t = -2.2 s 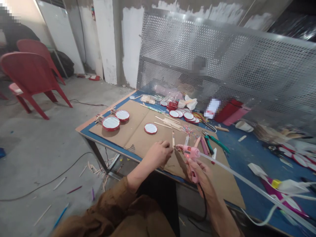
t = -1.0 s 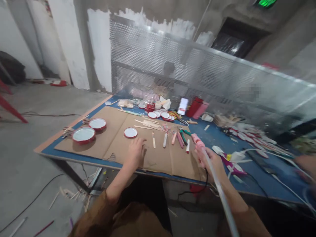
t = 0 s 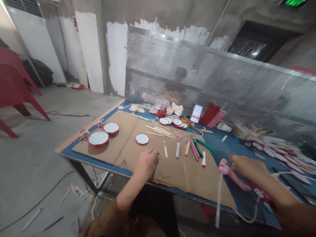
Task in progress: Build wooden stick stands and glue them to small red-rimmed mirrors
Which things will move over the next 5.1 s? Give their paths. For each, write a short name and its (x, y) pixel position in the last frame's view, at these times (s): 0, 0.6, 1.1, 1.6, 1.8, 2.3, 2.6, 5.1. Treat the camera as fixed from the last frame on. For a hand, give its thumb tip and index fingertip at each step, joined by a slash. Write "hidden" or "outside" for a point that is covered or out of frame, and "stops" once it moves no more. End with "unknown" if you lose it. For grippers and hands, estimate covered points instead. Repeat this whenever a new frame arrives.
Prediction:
small red-rimmed round mirror: (142, 139) (140, 138) (152, 143) (161, 153) (167, 150) (168, 149) (170, 150) (170, 147)
left hand: (157, 156)/(158, 157) (153, 154)/(149, 163) (147, 147)/(145, 146) (159, 161)/(162, 148) (164, 158)/(164, 145) (165, 157)/(165, 144) (165, 159)/(166, 147) (163, 160)/(165, 149)

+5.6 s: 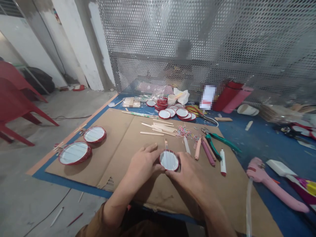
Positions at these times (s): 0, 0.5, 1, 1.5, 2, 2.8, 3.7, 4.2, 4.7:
chopsticks in green-printed plastic wrapper: (138, 114) (138, 114) (138, 114) (138, 114) (138, 114) (138, 114) (138, 114) (139, 109) (164, 99)
left hand: (163, 169)/(166, 150) (147, 148)/(148, 137) (140, 152)/(144, 140) (132, 152)/(135, 143) (135, 156)/(138, 162) (143, 160)/(144, 160) unknown
right hand: (169, 168)/(173, 160) (164, 159)/(168, 146) (164, 159)/(167, 149) (158, 162)/(159, 158) (141, 164)/(143, 170) (178, 139)/(179, 160) (160, 117)/(160, 118) (147, 112)/(148, 109) (155, 116)/(157, 115)

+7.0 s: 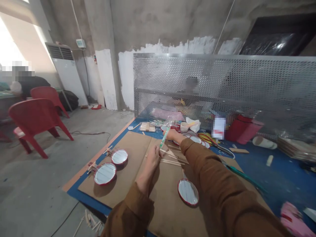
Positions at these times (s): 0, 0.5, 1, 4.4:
chopsticks in green-printed plastic wrapper: (164, 138) (164, 137) (164, 137) (161, 99)

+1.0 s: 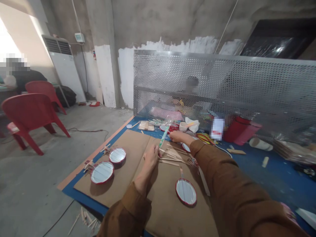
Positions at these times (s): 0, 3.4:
chopsticks in green-printed plastic wrapper: (164, 137) (162, 98)
right hand: (167, 139)/(167, 137) (166, 101)/(164, 102)

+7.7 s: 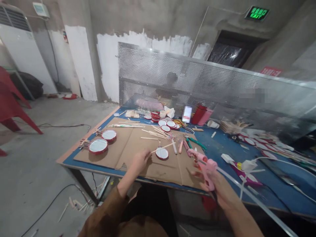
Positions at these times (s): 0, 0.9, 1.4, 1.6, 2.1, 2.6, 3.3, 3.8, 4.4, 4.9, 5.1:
pink hot glue gun: (206, 167) (204, 160) (215, 159) stops
green-handled cutting pliers: (193, 142) (193, 142) (193, 142) (193, 142) (191, 139) (190, 146) (155, 161) (173, 169) (173, 171) (174, 174) (176, 176)
long thin wooden stick: (162, 147) (158, 147) (159, 147) (159, 147) (156, 144) (150, 141) (149, 142) (158, 154) (161, 159) (161, 161) (162, 163)
left hand: (150, 154)/(150, 158) (147, 155)/(149, 157) (147, 156)/(150, 157) (146, 156)/(149, 157) (147, 152)/(148, 157) (146, 149)/(145, 158) (144, 152)/(140, 159) (147, 159)/(147, 165) (148, 163)/(147, 169) stops
right hand: (203, 168)/(198, 163) (200, 161)/(200, 156) (220, 165)/(219, 163) (208, 153)/(206, 151) (194, 139)/(195, 138) (189, 152)/(189, 147) (150, 162)/(149, 163) (169, 175)/(168, 183) (168, 179)/(165, 171) (170, 182)/(174, 178) (171, 184)/(173, 174)

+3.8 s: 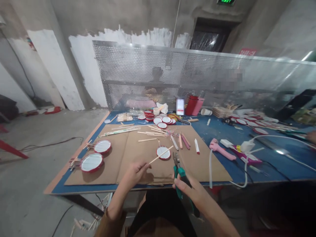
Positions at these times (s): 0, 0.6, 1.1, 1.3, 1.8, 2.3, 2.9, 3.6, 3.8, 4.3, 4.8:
green-handled cutting pliers: (179, 172) (179, 173) (181, 175) (183, 178) (183, 181) (182, 182) (182, 185) (181, 188) stops
long thin wooden stick: (159, 156) (164, 161) (164, 162) (165, 164) (166, 168) (166, 168) (166, 169) stops
left hand: (149, 164)/(150, 170) (152, 168)/(151, 175) (151, 168)/(150, 175) (151, 169)/(150, 176) (150, 172)/(150, 176) (152, 172)/(148, 182) (150, 173)/(149, 178) stops
right hand: (176, 178)/(176, 185) (176, 181)/(171, 172) (178, 183)/(181, 177) (179, 185)/(179, 172) (183, 189)/(180, 183) (180, 190)/(178, 179) (179, 191)/(178, 188) (178, 194)/(176, 191) (178, 193)/(176, 192) stops

